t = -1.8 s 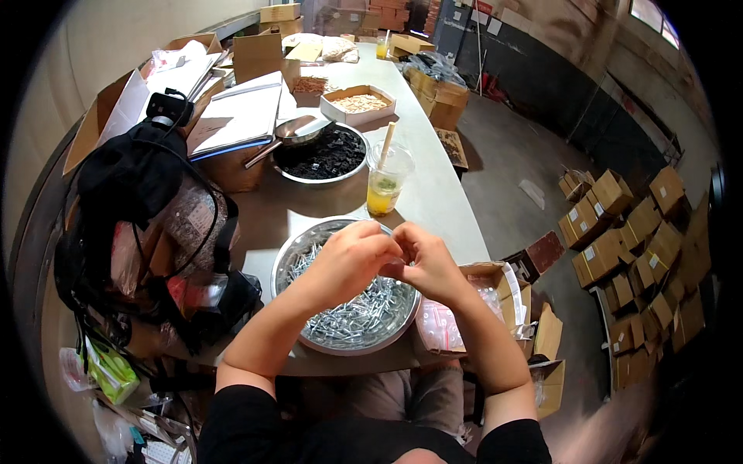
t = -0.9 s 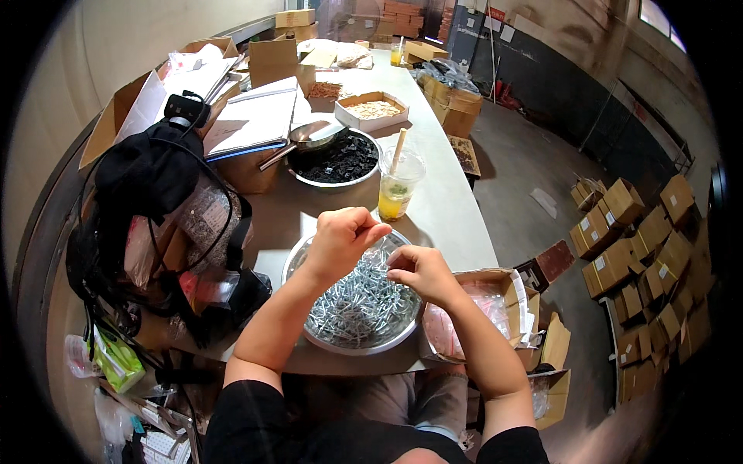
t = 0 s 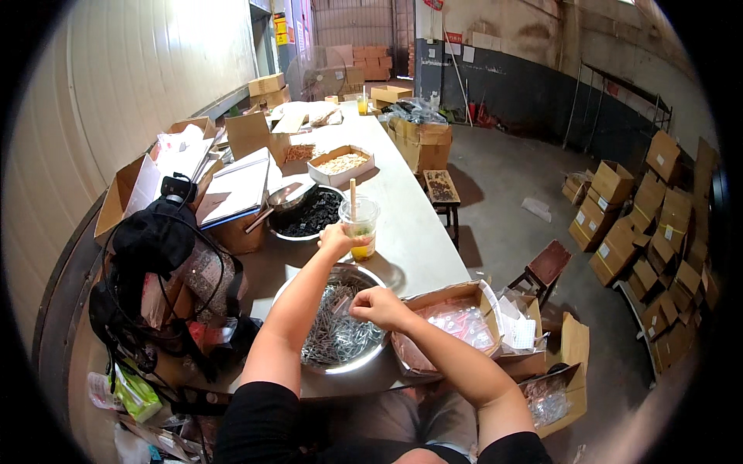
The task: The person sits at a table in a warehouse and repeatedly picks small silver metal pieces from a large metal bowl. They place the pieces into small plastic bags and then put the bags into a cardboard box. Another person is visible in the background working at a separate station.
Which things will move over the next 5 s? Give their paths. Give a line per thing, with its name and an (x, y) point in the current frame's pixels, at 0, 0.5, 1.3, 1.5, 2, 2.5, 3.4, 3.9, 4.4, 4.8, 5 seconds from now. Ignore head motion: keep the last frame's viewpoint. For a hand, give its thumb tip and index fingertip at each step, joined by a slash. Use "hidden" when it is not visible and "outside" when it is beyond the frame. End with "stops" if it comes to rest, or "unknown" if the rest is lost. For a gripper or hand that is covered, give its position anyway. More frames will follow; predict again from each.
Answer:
small clear plastic bag: (342, 306) (354, 299) (366, 283) (366, 293) (366, 312) (363, 320) (346, 319) (358, 324) (354, 319) (361, 326) (365, 331)
few silver screws: hidden hidden hidden hidden hidden hidden (376, 313) (372, 325) (376, 317) (373, 316) (362, 325)
left hand: (366, 244)/(349, 234) (327, 266)/(325, 282) (379, 336)/(378, 332) (378, 342)/(380, 336) (384, 363)/(366, 350) (354, 319)/(359, 309) (359, 317)/(348, 315) (367, 326)/(357, 322) (360, 320)/(354, 315) (372, 338)/(361, 327) (377, 347)/(385, 325)
right hand: (352, 311)/(352, 312) (359, 305)/(360, 307) (367, 281)/(370, 276) (372, 291)/(375, 283) (378, 309)/(378, 300) (367, 321)/(367, 318) (381, 333)/(381, 308) (369, 333)/(366, 329) (382, 322)/(381, 317) (381, 311)/(382, 301) (365, 323)/(366, 314)

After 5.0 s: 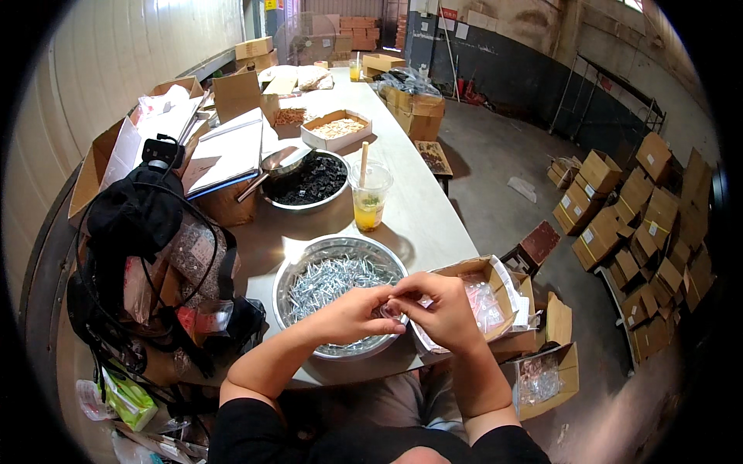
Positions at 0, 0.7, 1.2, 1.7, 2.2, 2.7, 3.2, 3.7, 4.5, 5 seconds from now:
small clear plastic bag: (390, 311) (400, 312) (493, 335) hidden hidden hidden hidden hidden hidden hidden
small clear plastic bag: hidden hidden hidden hidden (403, 300) (399, 292) (365, 267) (361, 271) (370, 274) (370, 290)
left hand: (402, 328)/(408, 303) (397, 307)/(392, 300) (389, 301)/(383, 291) (389, 306)/(386, 283) (390, 306)/(393, 289) (383, 283)/(382, 283) (351, 257)/(348, 261) (354, 259)/(346, 262) (374, 276)/(375, 271) (391, 308)/(375, 290)
right hand: (394, 302)/(393, 293) (405, 310)/(407, 302) (502, 335)/(503, 332) (454, 326)/(459, 315) (416, 304)/(417, 289) (396, 310)/(397, 280) (383, 311)/(373, 292) (368, 311)/(367, 306) (391, 288)/(387, 283) (403, 278)/(402, 267)

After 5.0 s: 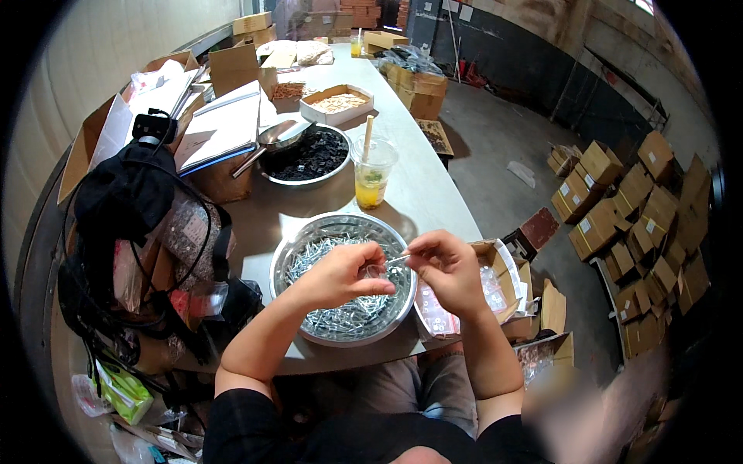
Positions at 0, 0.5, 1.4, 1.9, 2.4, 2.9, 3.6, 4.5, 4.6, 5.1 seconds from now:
small clear plastic bag: (374, 273) (381, 290) (399, 280) (517, 329) hidden hidden hidden hidden hidden hidden
small clear plastic bag: hidden hidden hidden hidden hidden (448, 298) (376, 244) (365, 237) stops
few silver screws: (397, 258) (380, 285) hidden hidden hidden hidden hidden hidden hidden hidden
left hand: (395, 291)/(378, 273) (396, 310)/(398, 295) (391, 280)/(390, 271) (405, 304)/(408, 293) (443, 318)/(444, 312) (441, 301)/(438, 294) (382, 245)/(389, 240) (365, 235)/(363, 232) (364, 230)/(366, 224) (368, 229)/(367, 221)
right hand: (409, 260)/(408, 249) (392, 291)/(392, 279) (403, 285)/(409, 276) (525, 327)/(529, 321) (520, 334)/(527, 327) (475, 312)/(482, 297) (429, 292)/(432, 274) (382, 280)/(382, 279) (384, 278)/(381, 276) (375, 279)/(377, 281)

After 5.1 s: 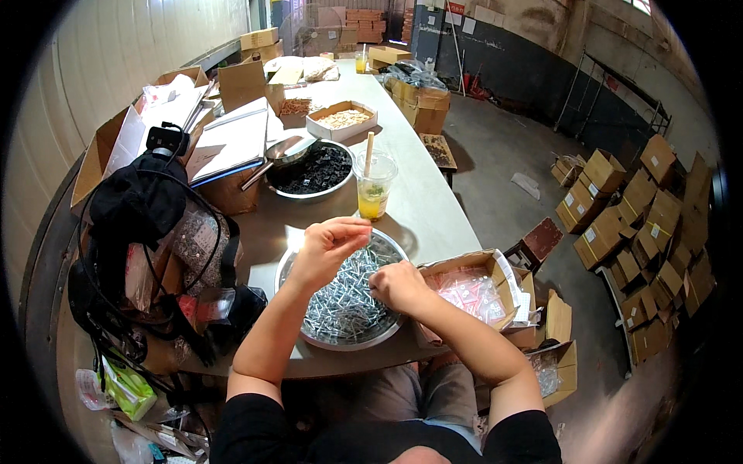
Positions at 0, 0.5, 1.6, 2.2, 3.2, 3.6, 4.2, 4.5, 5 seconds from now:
small clear plastic bag: (368, 247) (369, 257) (378, 282) (392, 274) (400, 285) (425, 329) hidden hidden hidden
few silver screws: (373, 287) (390, 244) hidden hidden hidden hidden hidden hidden hidden
left hand: (369, 239)/(367, 232) (381, 269)/(364, 259) (393, 303)/(394, 284) (388, 264)/(381, 261) (396, 283)/(391, 276) (416, 324)/(415, 318) (379, 329)/(385, 313) (395, 320)/(401, 302) (464, 304)/(455, 296)
right hand: (377, 289)/(379, 290) (404, 248)/(399, 242) (380, 282)/(378, 275) (396, 268)/(400, 259) (408, 284)/(409, 280) (432, 333)/(431, 328) (598, 415)/(594, 397) unknown

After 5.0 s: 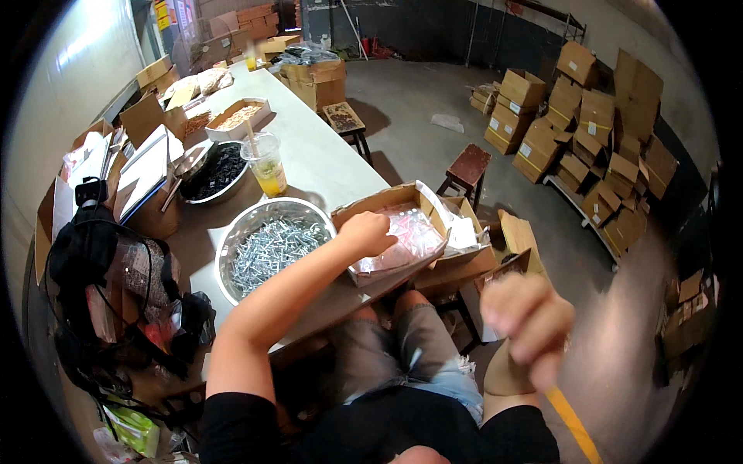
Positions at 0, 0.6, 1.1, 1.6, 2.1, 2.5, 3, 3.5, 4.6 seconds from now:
small clear plastic bag: (392, 240) (340, 218) (273, 215) (273, 221) (278, 237) (288, 245) (297, 241) (323, 267) hidden
few silver screws: hidden hidden hidden (312, 263) (303, 219) (285, 235) hidden hidden hidden
left hand: (387, 244)/(377, 239) (330, 205)/(328, 203) (268, 209)/(274, 205) (280, 214)/(279, 218) (294, 245)/(289, 241) (312, 263)/(312, 245) (301, 250)/(298, 232) (320, 275)/(318, 264) (338, 203)/(338, 200)
right hand: (547, 386)/(515, 355) (351, 260)/(353, 251) (321, 270)/(317, 258) (317, 263)/(314, 257) (305, 220)/(303, 218) (290, 245)/(284, 232) (301, 250)/(300, 240) (333, 270)/(330, 263) (414, 258)/(413, 244)

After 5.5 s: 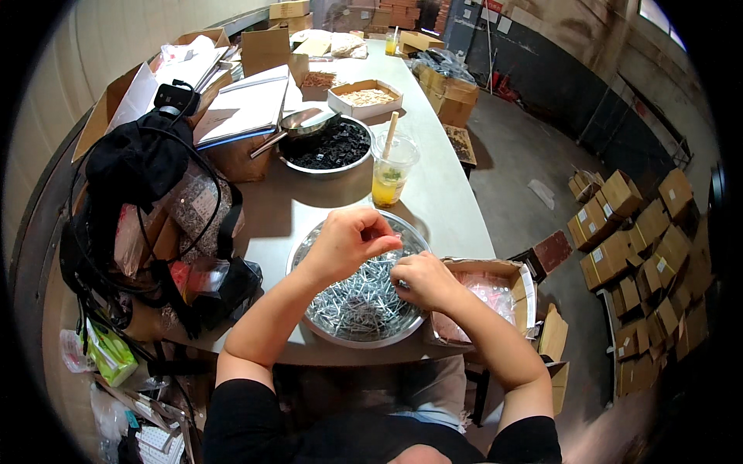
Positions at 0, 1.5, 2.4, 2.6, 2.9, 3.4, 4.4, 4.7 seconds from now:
small clear plastic bag: (392, 245) (389, 266) (411, 281) (413, 271) (417, 284) (489, 351) hidden hidden
few silver screws: (396, 283) (404, 254) hidden hidden hidden hidden hidden hidden
left hand: (397, 242)/(385, 241) (400, 291)/(395, 268) (417, 279)/(412, 236) (413, 275)/(410, 260) (413, 283)/(411, 274) (434, 335)/(433, 322) (472, 275)/(469, 270) (467, 280)/(467, 276)
right hand: (401, 286)/(400, 283) (413, 261)/(410, 252) (426, 273)/(428, 263) (425, 273)/(428, 267) (424, 286)/(430, 277) (499, 360)/(502, 353) (526, 379)/(535, 373) (528, 374)/(537, 362)

